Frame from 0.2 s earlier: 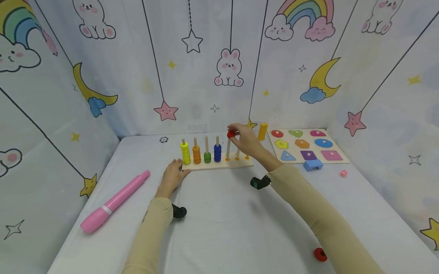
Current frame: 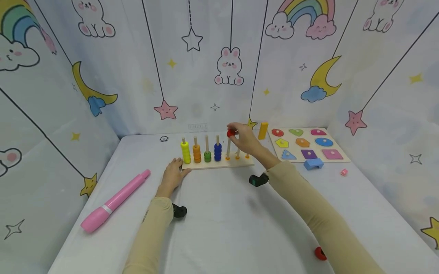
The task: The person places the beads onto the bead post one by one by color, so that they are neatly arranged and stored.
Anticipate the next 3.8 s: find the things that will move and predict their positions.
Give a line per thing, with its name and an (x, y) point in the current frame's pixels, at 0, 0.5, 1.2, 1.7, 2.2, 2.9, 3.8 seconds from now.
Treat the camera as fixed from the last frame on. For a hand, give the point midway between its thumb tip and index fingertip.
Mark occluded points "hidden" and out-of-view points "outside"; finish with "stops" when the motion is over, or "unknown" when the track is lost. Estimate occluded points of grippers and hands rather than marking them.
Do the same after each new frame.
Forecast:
red wooden bead: (230, 133) (229, 155) stops
red wooden bead: (320, 253) (320, 253) (320, 253) (320, 247) (298, 209) (244, 145) (228, 151)
right hand: (229, 132) (256, 138) (311, 216) (314, 245) (293, 207) (241, 143) (228, 130)

